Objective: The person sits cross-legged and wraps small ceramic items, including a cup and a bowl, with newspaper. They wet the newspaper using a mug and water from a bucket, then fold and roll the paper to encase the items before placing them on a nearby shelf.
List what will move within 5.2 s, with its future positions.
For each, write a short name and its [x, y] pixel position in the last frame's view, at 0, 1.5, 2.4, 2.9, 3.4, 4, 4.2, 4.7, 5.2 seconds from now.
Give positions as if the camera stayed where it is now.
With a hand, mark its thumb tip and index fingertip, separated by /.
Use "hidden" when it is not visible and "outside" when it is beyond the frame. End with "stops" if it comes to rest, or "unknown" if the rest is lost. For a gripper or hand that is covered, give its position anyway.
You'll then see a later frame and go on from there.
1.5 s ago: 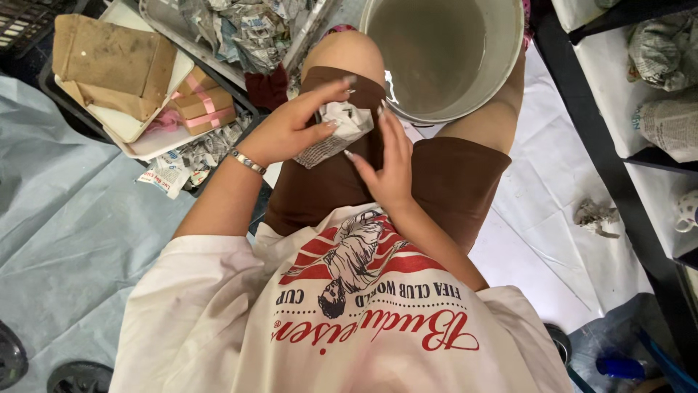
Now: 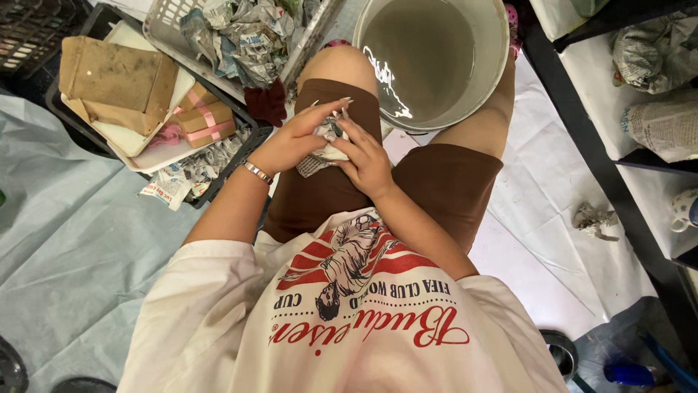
small ceramic item wrapped in newspaper: [327, 142] [380, 153] [377, 178] [374, 189] [377, 182] [374, 179] [373, 180] [369, 184] [357, 193]
left hand: [323, 142]/[346, 102] [369, 141]/[388, 113] [367, 140]/[395, 144] [362, 126]/[415, 124] [360, 154]/[380, 100] [377, 148]/[377, 96] [380, 149]/[371, 97] [381, 163]/[371, 99] [377, 172]/[393, 125]
right hand: [334, 162]/[335, 139] [379, 187]/[394, 172] [367, 196]/[391, 154] [389, 182]/[385, 175] [378, 178]/[385, 141] [393, 169]/[409, 126] [383, 180]/[395, 125] [376, 181]/[363, 153] [359, 201]/[349, 158]

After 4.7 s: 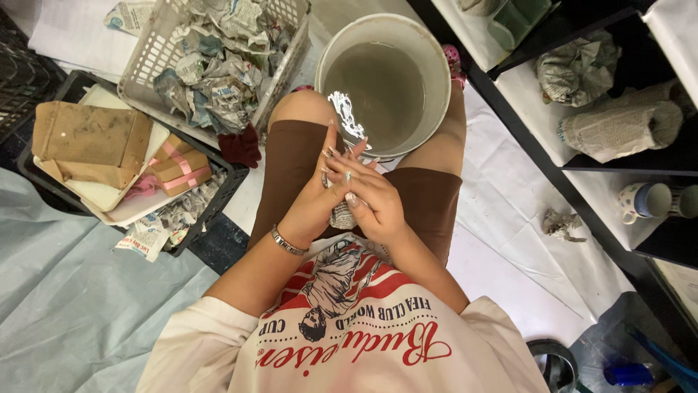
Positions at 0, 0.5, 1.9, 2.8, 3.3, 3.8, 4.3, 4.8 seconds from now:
small ceramic item wrapped in newspaper: [342, 201] [333, 210] [359, 199] [332, 175] [334, 174] [330, 176] [325, 174] [334, 186]
left hand: [350, 181]/[336, 128] [348, 189]/[359, 148] [384, 224]/[362, 168] [329, 167]/[344, 153] [319, 160]/[339, 141] [319, 158]/[335, 147] [316, 164]/[329, 148] [327, 196]/[332, 157]
right hand: [348, 197]/[333, 175] [335, 216]/[321, 180] [377, 166]/[354, 163] [329, 213]/[351, 145] [331, 215]/[334, 176] [357, 203]/[388, 163] [325, 225]/[336, 185] [336, 218]/[344, 183]

